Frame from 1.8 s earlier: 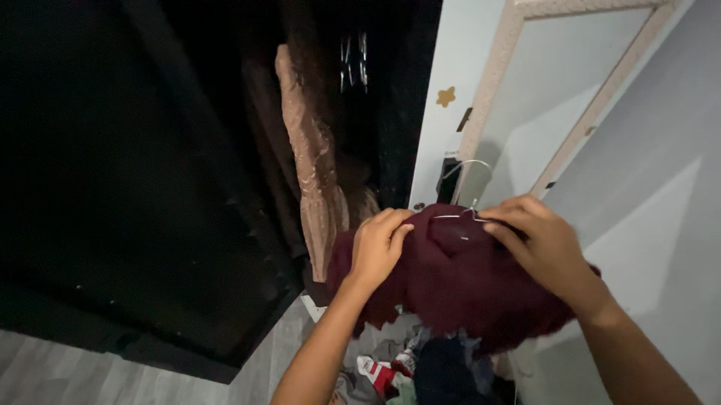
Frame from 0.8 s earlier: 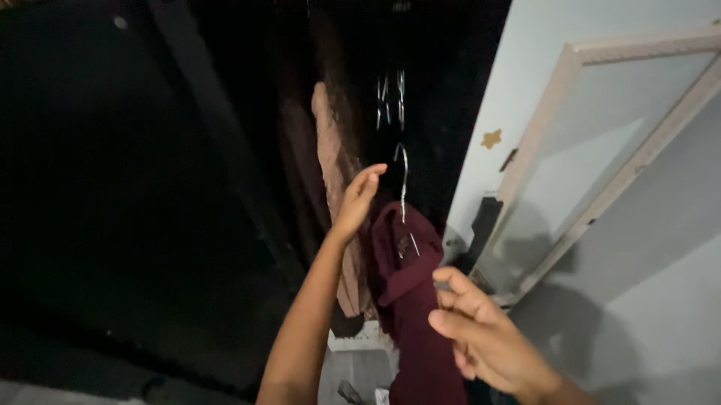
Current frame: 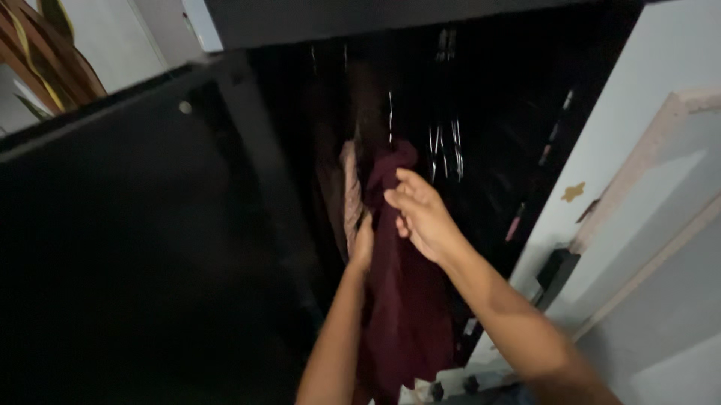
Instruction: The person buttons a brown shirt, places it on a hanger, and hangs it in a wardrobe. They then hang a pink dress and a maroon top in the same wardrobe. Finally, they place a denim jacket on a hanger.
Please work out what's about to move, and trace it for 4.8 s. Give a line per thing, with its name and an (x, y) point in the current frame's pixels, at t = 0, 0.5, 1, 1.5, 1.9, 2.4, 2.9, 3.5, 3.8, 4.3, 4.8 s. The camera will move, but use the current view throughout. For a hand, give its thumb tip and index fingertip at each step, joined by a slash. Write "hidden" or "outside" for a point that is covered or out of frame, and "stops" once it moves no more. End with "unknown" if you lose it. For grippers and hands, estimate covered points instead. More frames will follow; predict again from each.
maroon top on a wire hanger: (406, 287) (396, 231) (410, 245) (406, 224) (405, 229) stops
wire hanger: hidden hidden hidden hidden hidden (438, 130) (444, 126) (428, 127) (425, 128) (422, 121) (441, 129)
left hand: (367, 210)/(370, 208) (372, 214)/(382, 206) (401, 230)/(365, 204) (391, 239)/(380, 237) (434, 265)/(410, 265) (429, 98)/(419, 91) (437, 106)/(446, 103) (417, 96)/(427, 90) (414, 98)/(422, 93) (415, 99)/(422, 93) (436, 139)/(439, 131)
right hand: (389, 192)/(394, 170) (351, 106)/(359, 89) (350, 121)/(361, 98) (367, 214)/(377, 194) (416, 211)/(413, 213) (447, 112)/(457, 84) (446, 115)/(451, 90) (451, 120)/(457, 94) (454, 117)/(462, 85) (451, 152)/(458, 113) (471, 167)/(475, 143)

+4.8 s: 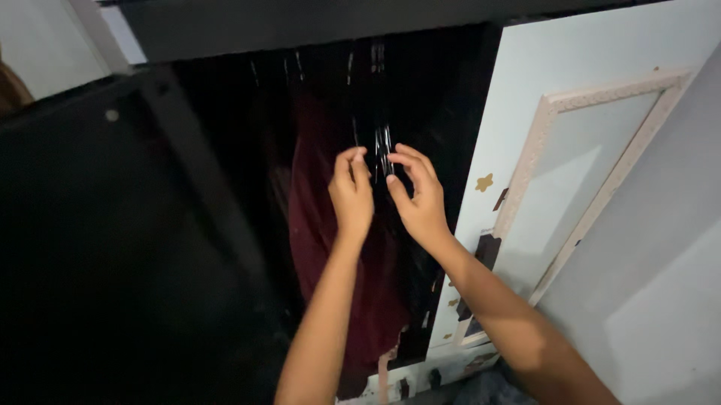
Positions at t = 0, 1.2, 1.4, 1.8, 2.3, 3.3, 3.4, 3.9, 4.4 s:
wire hanger: (357, 146) outside outside outside outside outside outside outside outside
left hand: (359, 156)/(363, 150) outside outside outside outside outside outside outside outside
right hand: (391, 180)/(392, 158) outside outside outside outside outside outside outside outside

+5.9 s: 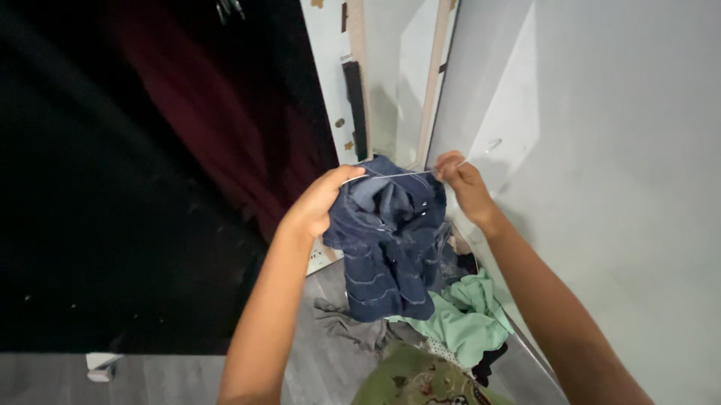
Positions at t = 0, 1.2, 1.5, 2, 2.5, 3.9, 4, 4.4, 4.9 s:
wire hanger: (439, 186) (440, 190) (452, 189) (416, 221) (421, 237) (365, 230) (372, 222) (365, 211) (371, 205)
dark blue denim jacket: (385, 242) (418, 249) (409, 247) (410, 272) (396, 273) (377, 273) (378, 272) (380, 259) (380, 260)
left hand: (361, 170)/(372, 176) (373, 233)/(348, 192) (339, 215)/(333, 205) (410, 224)/(407, 217) (411, 230)/(413, 227) (365, 216)/(360, 216) (371, 215)/(367, 214) (364, 209)/(360, 210) (360, 198)/(359, 195)
right hand: (447, 167)/(440, 177) (446, 182)/(451, 183) (465, 181)/(465, 184) (415, 219)/(419, 218) (438, 276)/(427, 253) (410, 228)/(426, 225) (391, 223)/(411, 214) (396, 210)/(403, 203) (393, 194)/(389, 189)

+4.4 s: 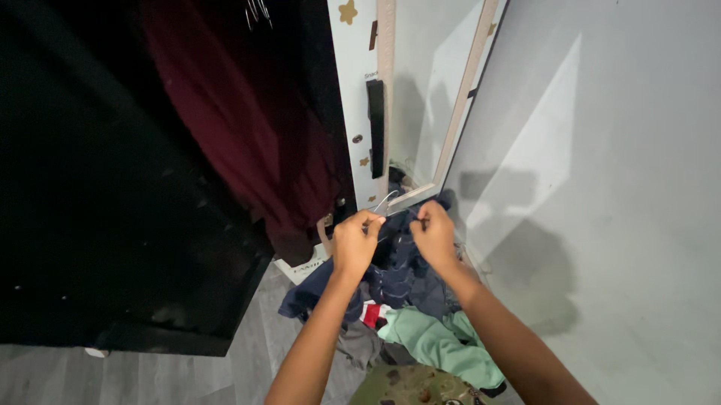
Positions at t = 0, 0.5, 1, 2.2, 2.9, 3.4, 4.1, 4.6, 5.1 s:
wire hanger: (381, 218) (388, 210) (398, 166) (387, 149) (412, 153) stops
dark blue denim jacket: (389, 268) (391, 265) (404, 217) (395, 199) (415, 208) stops
mint green garment: (445, 343) (445, 343) (445, 343) (445, 343) (445, 343) (445, 343) (472, 362) (463, 351) (454, 331)
left hand: (382, 218)/(377, 219) (380, 207)/(378, 203) (328, 192)/(326, 195) (326, 191)/(320, 183) (427, 276)/(424, 261) (453, 373)/(454, 365) (452, 385)/(451, 383) (424, 385)/(422, 373) (424, 320)/(433, 319)
right hand: (413, 221)/(421, 216) (413, 205)/(409, 199) (423, 159)/(422, 156) (406, 147)/(404, 142) (481, 250)/(484, 244) (496, 382)/(494, 375) (478, 397)/(465, 395) (469, 376)/(461, 368) (460, 381)/(463, 354)

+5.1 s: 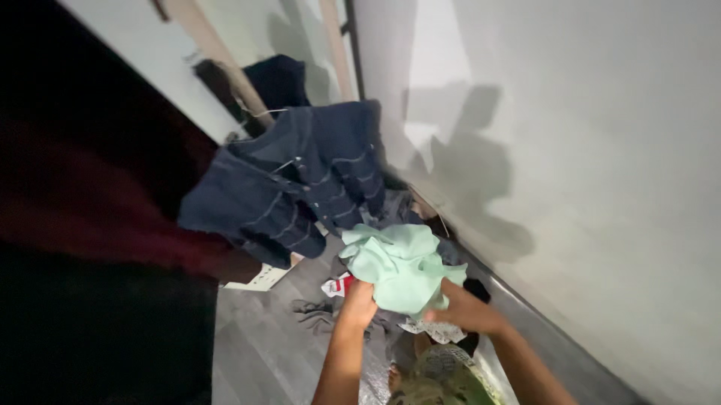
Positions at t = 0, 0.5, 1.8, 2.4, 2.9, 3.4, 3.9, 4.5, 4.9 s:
mint green garment: (400, 264) (378, 218) (359, 219) (365, 194) (339, 199) (324, 197) (374, 172) (377, 168) (362, 187)
left hand: (376, 262)/(387, 255) (304, 228)/(307, 218) (366, 180)/(344, 151) (298, 151)/(308, 146) (279, 177)/(270, 152) (228, 198)/(228, 186) (262, 193)/(268, 181) (253, 192)/(269, 192) (262, 213)/(253, 197)
right hand: (424, 308)/(424, 278) (456, 166)/(428, 165) (364, 135)/(372, 128) (362, 135)/(360, 108) (381, 115)/(379, 105) (407, 90)/(401, 90) (438, 29)/(434, 46) (433, 61)/(433, 71) (426, 119)/(419, 105)

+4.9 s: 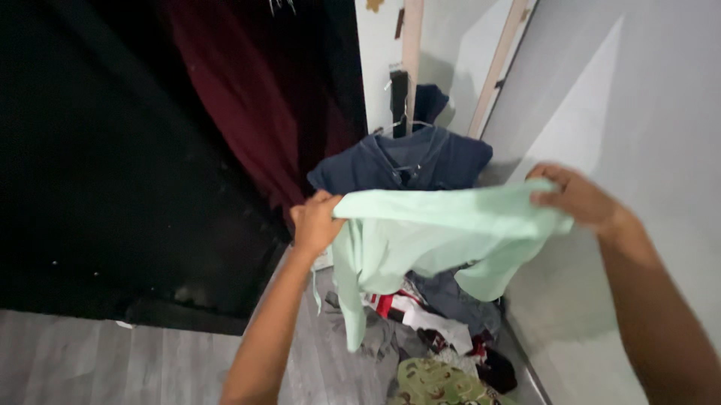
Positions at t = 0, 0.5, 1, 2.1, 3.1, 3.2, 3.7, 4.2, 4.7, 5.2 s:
dark blue denim jacket: (402, 169) (402, 169) (402, 169) (406, 143) (387, 134) (388, 136) (387, 135) (384, 135) stops
mint green garment: (439, 236) (419, 256) (428, 233) (406, 237) stops
left hand: (346, 219)/(346, 204) (337, 255)/(337, 244) (359, 250)/(360, 244) (397, 197)/(380, 194) (399, 182)/(397, 180) stops
right hand: (520, 206)/(517, 193) (502, 228)/(495, 206) (496, 149)/(504, 140) (416, 210)/(422, 196) (411, 181)/(412, 180) (410, 181)/(410, 179) (410, 179)/(410, 175) (408, 176)/(405, 173) stops

